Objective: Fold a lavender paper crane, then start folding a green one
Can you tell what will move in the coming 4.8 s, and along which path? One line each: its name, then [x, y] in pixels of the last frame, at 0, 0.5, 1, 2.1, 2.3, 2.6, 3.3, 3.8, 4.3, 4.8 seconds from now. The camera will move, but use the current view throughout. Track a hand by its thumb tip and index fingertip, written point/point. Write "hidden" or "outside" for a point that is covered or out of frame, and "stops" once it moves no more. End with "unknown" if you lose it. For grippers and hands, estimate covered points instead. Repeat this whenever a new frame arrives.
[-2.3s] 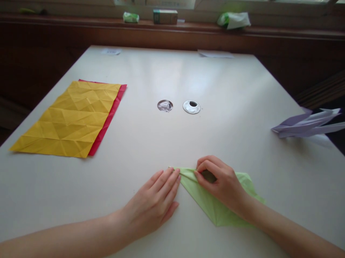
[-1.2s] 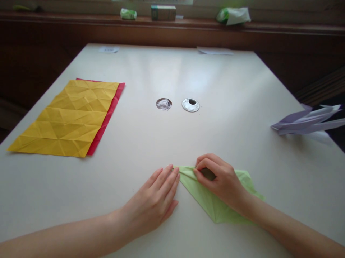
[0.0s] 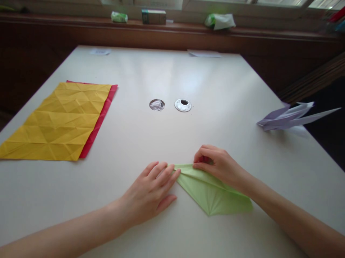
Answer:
left hand: [175, 194]/[181, 172] [179, 180]/[187, 173] [183, 176]/[190, 177] [183, 177]/[195, 177] [183, 177]/[196, 176] [186, 180]/[195, 175] [196, 216]/[197, 176] [196, 220]/[201, 182] [191, 192]/[196, 184] [186, 186]/[200, 180]
right hand: [196, 163]/[199, 166] [203, 165]/[200, 165] [205, 166]/[207, 167] [213, 173]/[211, 167] [216, 173]/[214, 167] [221, 167]/[213, 161] [197, 211]/[204, 170] [227, 200]/[224, 175] [217, 188]/[209, 173] [218, 190]/[210, 176]

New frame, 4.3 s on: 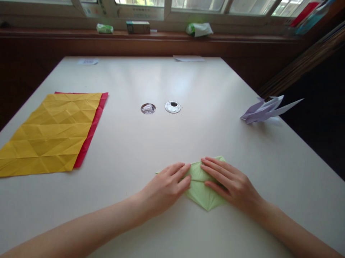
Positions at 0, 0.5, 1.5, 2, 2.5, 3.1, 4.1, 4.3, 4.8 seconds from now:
light green folded paper: [204, 183] [205, 182] [203, 177] [207, 167] [206, 172] stops
left hand: [185, 187]/[190, 179] [181, 182]/[193, 174] [180, 178]/[191, 169] [190, 193]/[195, 171] [191, 196]/[195, 175] [190, 196]/[195, 176] [183, 198]/[184, 175] [174, 200]/[174, 179] [159, 200]/[164, 183]
right hand: [209, 180]/[201, 168] [210, 182]/[202, 170] [208, 173]/[199, 164] [205, 187]/[195, 174] [219, 189]/[215, 172] [234, 183]/[236, 169] [199, 198]/[194, 172] stops

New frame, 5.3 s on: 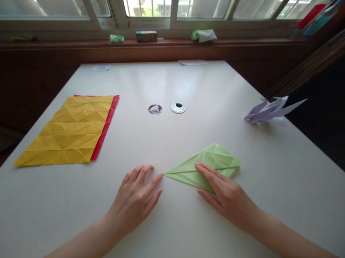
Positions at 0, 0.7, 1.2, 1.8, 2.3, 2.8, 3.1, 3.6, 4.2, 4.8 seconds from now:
light green folded paper: [209, 166] [208, 167] [204, 170] [204, 172] [208, 173] [208, 174] [206, 176] stops
left hand: [157, 188]/[163, 175] [175, 178]/[179, 179] [175, 175]/[176, 182] [172, 173]/[177, 178] [169, 169]/[185, 165] [169, 170]/[186, 164] [173, 171]/[185, 164] [178, 183]/[184, 170] [168, 165]/[170, 169] [167, 164]/[164, 168]
right hand: [203, 189]/[197, 167] [199, 174]/[194, 175] [199, 174]/[197, 172] [219, 168]/[208, 166] [213, 153]/[214, 155] [210, 154]/[207, 153] [192, 161]/[187, 162] stops

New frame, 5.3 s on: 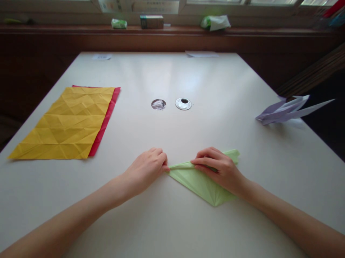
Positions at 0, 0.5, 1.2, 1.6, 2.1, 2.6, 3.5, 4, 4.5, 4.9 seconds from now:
left hand: [168, 165]/[163, 169] [168, 169]/[161, 171] [179, 188]/[189, 177] [179, 187]/[187, 173] [178, 186]/[186, 173] [178, 187]/[186, 172] [177, 189]/[185, 171] stops
right hand: [199, 164]/[191, 164] [199, 164]/[192, 164] [199, 163]/[193, 163] [199, 163]/[193, 162] [200, 163]/[192, 162] [199, 160]/[194, 159] [199, 159]/[193, 159] [200, 160]/[193, 159] [200, 160]/[194, 159] [200, 159]/[198, 161]

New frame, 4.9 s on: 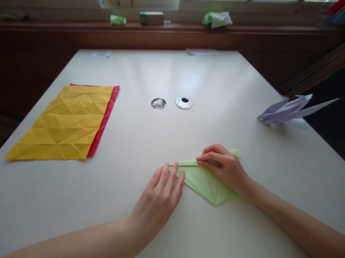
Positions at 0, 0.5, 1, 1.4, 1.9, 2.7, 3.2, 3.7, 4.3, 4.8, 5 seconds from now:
light green folded paper: [211, 180] [209, 184] [210, 182] [210, 182] [209, 173] [211, 171] [213, 171] [209, 172] [206, 172] stops
left hand: [177, 189]/[183, 173] [190, 169]/[194, 169] [190, 168]/[194, 169] [190, 171]/[196, 170] [189, 174]/[197, 166] [195, 177]/[202, 164] [204, 185]/[201, 166] [179, 198]/[183, 179] [165, 197]/[170, 185] [161, 196]/[165, 189] [162, 195]/[169, 187]
right hand: [201, 159]/[199, 161] [199, 164]/[195, 164] [203, 165]/[198, 163] [204, 164]/[199, 163] [206, 167]/[195, 159] [216, 176]/[211, 145] unknown

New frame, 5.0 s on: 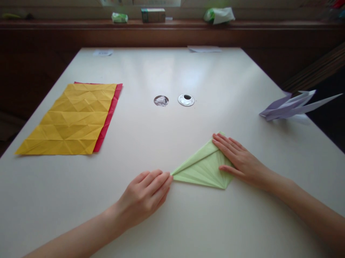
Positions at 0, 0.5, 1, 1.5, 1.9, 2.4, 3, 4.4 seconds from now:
light green folded paper: [208, 166] [210, 161] [205, 153] [208, 156] stops
left hand: [166, 187]/[173, 180] [166, 188]/[173, 179] [166, 191]/[177, 183] [166, 188]/[177, 180] [166, 188]/[177, 180] [167, 190]/[175, 183] [166, 194]/[170, 191] [163, 199]/[171, 192]
right hand: [217, 166]/[212, 140] [187, 168]/[186, 169] [186, 168]/[188, 174] [190, 174]/[189, 178] [195, 180]/[188, 182] [181, 179]/[183, 182] [179, 181]/[181, 184] [182, 183]/[182, 186]

